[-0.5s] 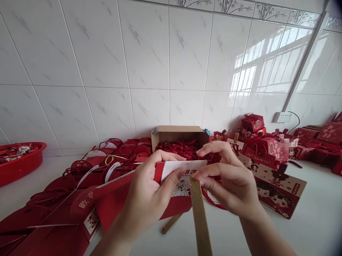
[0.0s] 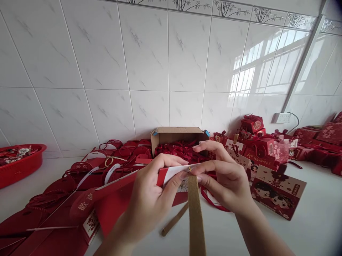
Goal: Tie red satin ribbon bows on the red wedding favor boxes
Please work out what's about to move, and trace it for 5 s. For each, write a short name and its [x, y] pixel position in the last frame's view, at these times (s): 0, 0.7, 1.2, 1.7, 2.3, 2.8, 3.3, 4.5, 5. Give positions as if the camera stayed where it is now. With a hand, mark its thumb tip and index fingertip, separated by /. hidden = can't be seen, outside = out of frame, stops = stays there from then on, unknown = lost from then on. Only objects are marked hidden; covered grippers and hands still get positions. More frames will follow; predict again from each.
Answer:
red wedding favor box with illustrated card: [179, 187] [190, 186] [189, 180] [186, 176] [194, 172] [194, 171] [194, 170] stops
gold handle strap: [196, 213] [180, 175] [158, 151] [166, 170] [173, 175] [171, 180] [171, 184] [175, 178] [179, 182]
left hand: [185, 172]/[185, 169] [189, 170]/[186, 162] [157, 152]/[160, 154] [165, 164]/[170, 162] [177, 169]/[187, 173] [185, 177]/[189, 176] [183, 181]/[189, 182] [183, 173]/[190, 173] [188, 178]/[193, 177]
right hand: [196, 176]/[193, 175] [192, 164]/[202, 162] [187, 169]/[195, 168] [187, 187]/[195, 188] [190, 184]/[201, 188] [190, 184]/[201, 187] [191, 186]/[201, 189] [192, 186]/[198, 186] [192, 187]/[198, 187]

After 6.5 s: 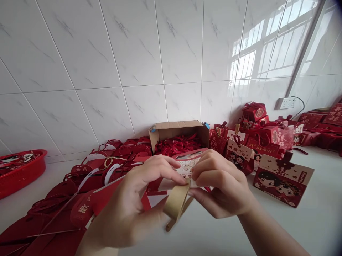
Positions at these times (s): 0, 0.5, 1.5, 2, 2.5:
red wedding favor box with illustrated card: [184, 166] [182, 153] [172, 174] [181, 182] [181, 178]
gold handle strap: [176, 201] [183, 206] [177, 181] [172, 175] [170, 180]
left hand: [177, 196]/[184, 187] [172, 181]/[191, 186] [168, 172]/[181, 163] [169, 169]/[178, 171] [172, 169]/[181, 173]
right hand: [192, 188]/[195, 190] [192, 182]/[195, 180] [189, 167]/[182, 175] [185, 166]/[178, 170] [183, 168]/[181, 174]

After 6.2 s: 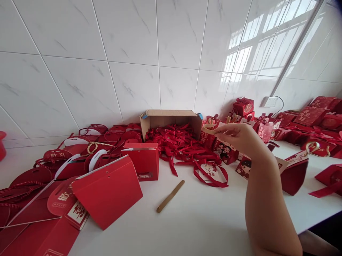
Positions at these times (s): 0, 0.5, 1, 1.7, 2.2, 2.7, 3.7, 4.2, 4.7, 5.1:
gold handle strap: [209, 131] [190, 167] [216, 221] [219, 222] [216, 129] [201, 125] [181, 135] [201, 141] [218, 146] hidden
red favor box with window: [143, 162] [143, 162] [143, 162] [143, 162] [148, 165] [162, 161] [180, 182] [179, 180] [179, 181] [179, 184]
wedding couple illustrated card: [211, 170] [211, 170] [211, 170] [211, 170] [211, 170] [211, 170] [211, 170] [211, 171] [212, 152] [201, 147]
red satin ribbon: [212, 181] [212, 181] [212, 181] [212, 181] [212, 181] [212, 181] [212, 181] [212, 181] [200, 158] [211, 157]
right hand: [216, 135]/[213, 133] [201, 158]/[192, 162] [214, 186]/[211, 203] [212, 188]/[209, 197] [214, 139]/[214, 136] [206, 128]/[212, 127] [185, 139]/[184, 135] [215, 170]/[214, 169] [224, 146]/[225, 151] [210, 138]/[207, 141]

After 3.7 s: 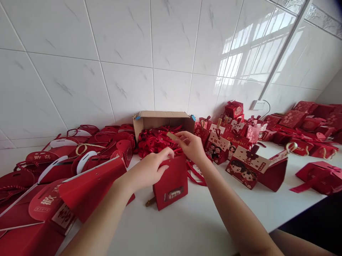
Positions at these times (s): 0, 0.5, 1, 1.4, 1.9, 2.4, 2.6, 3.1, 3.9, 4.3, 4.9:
gold handle strap: [173, 137] [192, 142] [209, 148] hidden hidden hidden hidden hidden hidden hidden hidden
red favor box with window: [171, 183] [170, 180] [170, 181] [169, 184] [169, 185] [166, 195] [166, 195] [163, 200] [166, 195] [167, 186] [168, 184]
wedding couple illustrated card: [197, 169] [202, 172] [202, 153] [192, 148] [190, 142] [176, 167] [173, 172] [169, 183] [167, 176] [165, 168] [169, 169]
red satin ribbon: [197, 178] [197, 178] [189, 159] [200, 158] [204, 160] [196, 181] [193, 184] [195, 201] [219, 191] [187, 194] [187, 194]
left hand: [166, 164]/[172, 161] [166, 162]/[170, 158] [165, 163]/[171, 158] [164, 164]/[172, 160] [169, 169]/[170, 160] [160, 169]/[166, 135] [159, 171]/[174, 147] [156, 183]/[173, 157] [164, 170]/[172, 154] [161, 164]/[169, 152] [155, 162]/[170, 154]
right hand: [177, 140]/[177, 137] [206, 171]/[206, 170] [214, 148]/[215, 152] [201, 139]/[199, 143] [201, 153]/[202, 158] [197, 176]/[194, 179] [195, 177]/[194, 179] [193, 178]/[196, 182] [213, 167]/[215, 166] [194, 150]/[195, 151] [191, 161]/[192, 152]

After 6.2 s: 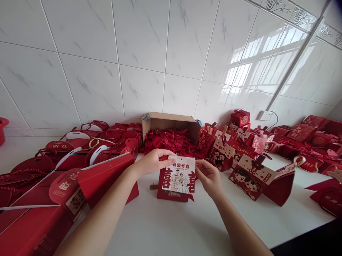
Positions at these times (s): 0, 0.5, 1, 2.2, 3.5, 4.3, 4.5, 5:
gold handle strap: hidden hidden [196, 162] [162, 154] [170, 144] stops
right hand: [194, 167]/[191, 165] [194, 168]/[191, 163] [199, 163]/[198, 161] [183, 151]/[182, 152] [176, 149]/[176, 147] [176, 149]/[176, 146] [176, 149]/[176, 147] [177, 148]/[179, 145]

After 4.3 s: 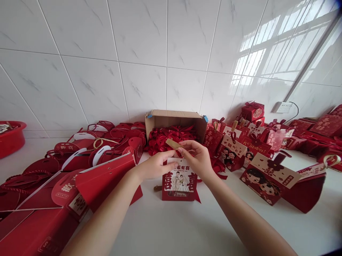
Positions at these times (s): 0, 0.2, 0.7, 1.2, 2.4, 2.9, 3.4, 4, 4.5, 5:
gold handle strap: [173, 144] [173, 144] [174, 143] [167, 157] [169, 185] [175, 193] [181, 146] [171, 154] [160, 168] [161, 172]
red favor box with window: [178, 188] [178, 187] [179, 186] [174, 154] [183, 156] [185, 165] [183, 171] [177, 172] [173, 182] [178, 183]
wedding couple illustrated card: [180, 176] [179, 173] [180, 171] [174, 145] [187, 152] [191, 158] [190, 160] [185, 169] [182, 181] [186, 181]
left hand: [180, 164]/[184, 157] [181, 164]/[183, 159] [181, 164]/[178, 162] [167, 144]/[168, 141] [172, 158]/[181, 163] [180, 169]/[188, 172] [155, 171]/[169, 134] [160, 148]/[174, 139] [174, 165]/[178, 164] [178, 170]/[177, 169]
right hand: [179, 149]/[179, 145] [179, 149]/[179, 146] [179, 148]/[182, 144] [185, 163]/[191, 149] [184, 164]/[185, 164] [191, 166]/[205, 155] [195, 151]/[208, 154] [187, 172]/[202, 171] [180, 184]/[194, 181] [183, 184]/[197, 180]

